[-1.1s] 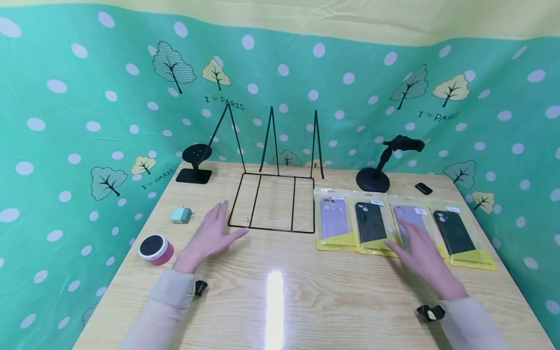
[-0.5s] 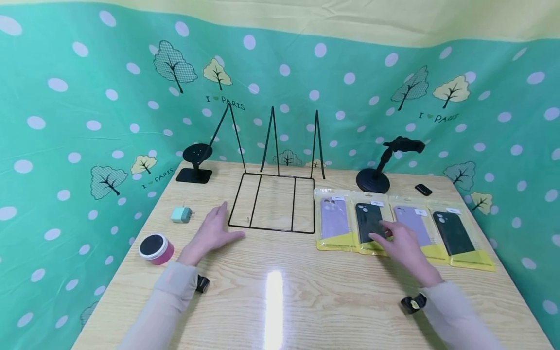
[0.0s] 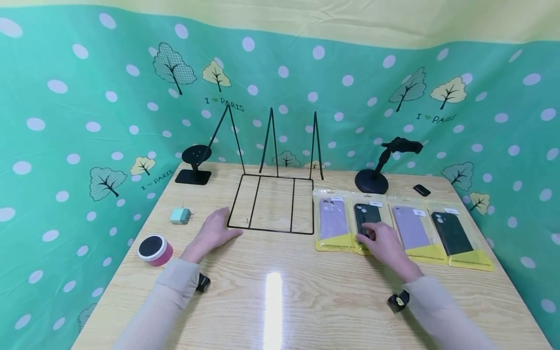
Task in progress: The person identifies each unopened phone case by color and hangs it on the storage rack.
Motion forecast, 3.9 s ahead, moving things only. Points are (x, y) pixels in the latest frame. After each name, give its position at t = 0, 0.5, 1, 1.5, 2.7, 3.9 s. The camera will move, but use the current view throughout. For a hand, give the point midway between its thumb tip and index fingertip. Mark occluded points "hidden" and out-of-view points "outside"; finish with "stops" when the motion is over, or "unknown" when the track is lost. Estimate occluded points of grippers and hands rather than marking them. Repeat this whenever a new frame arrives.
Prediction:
right hand: (359, 232) (351, 228) (348, 235) (345, 234) (342, 231) (350, 234)

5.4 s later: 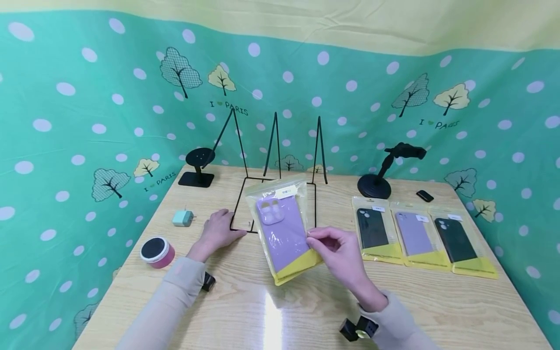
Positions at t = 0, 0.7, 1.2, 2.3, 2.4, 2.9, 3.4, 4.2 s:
purple phone case in yellow pouch: (283, 230) (275, 223) (272, 212) (276, 175) (276, 172) (277, 157) (278, 152) (278, 149)
right hand: (306, 242) (297, 236) (292, 225) (290, 185) (291, 182) (290, 168) (289, 161) (290, 160)

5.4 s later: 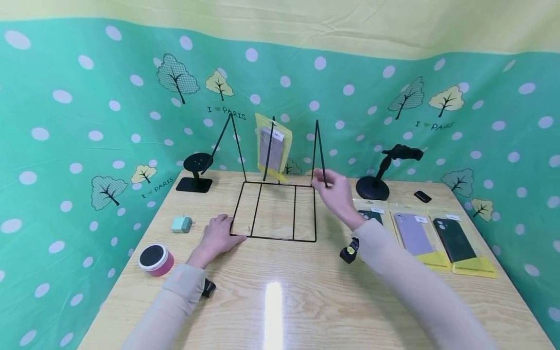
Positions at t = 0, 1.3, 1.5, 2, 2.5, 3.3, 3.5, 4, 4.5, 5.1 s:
black phone case in yellow pouch: (374, 218) (374, 218) (374, 218) (374, 218) (371, 231) (365, 230) (363, 229) (355, 234) (346, 237) (335, 227)
right hand: (311, 176) (381, 223) (382, 227) (380, 239) (379, 234) (379, 225) (377, 225) (370, 230) (360, 233) (348, 223)

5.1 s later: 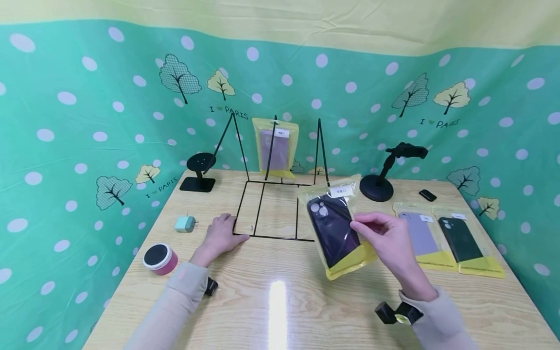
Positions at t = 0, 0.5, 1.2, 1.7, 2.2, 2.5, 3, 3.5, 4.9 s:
black phone case in yellow pouch: (336, 227) (330, 208) (323, 175) (322, 167) (320, 161) stops
right hand: (351, 222) (345, 204) (335, 172) (334, 161) (329, 161) (328, 163) (330, 163) (340, 167) (436, 236)

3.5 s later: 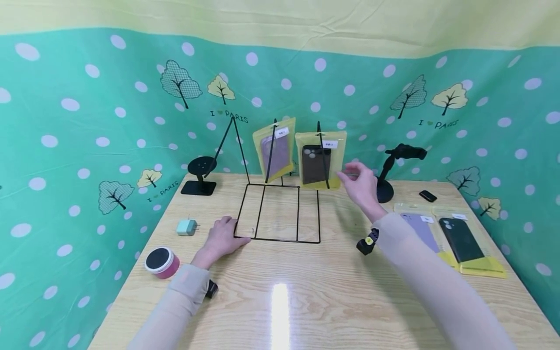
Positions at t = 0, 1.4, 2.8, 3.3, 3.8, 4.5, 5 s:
purple phone case in yellow pouch: (422, 232) (422, 232) (417, 235) (410, 232) (363, 242) (300, 238) (277, 226)
right hand: (339, 169) (437, 237) (433, 243) (425, 238) (380, 246) (319, 245) (296, 232)

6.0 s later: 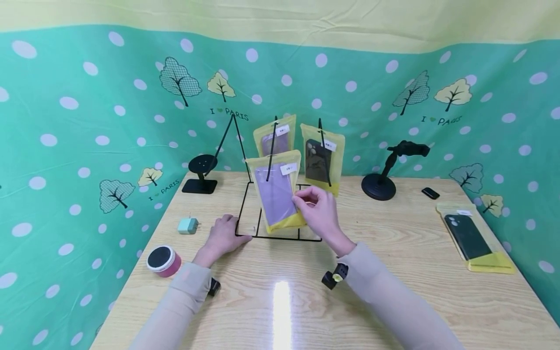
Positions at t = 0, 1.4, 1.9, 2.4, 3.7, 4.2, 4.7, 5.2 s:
purple phone case in yellow pouch: (277, 192) (276, 178) stops
black phone case in yellow pouch: (470, 237) (470, 237) (470, 237) (470, 237) (464, 237) (457, 237) (425, 237) (367, 238)
right hand: (291, 197) (329, 203) (407, 219) (469, 225) (482, 244) (478, 241) unknown

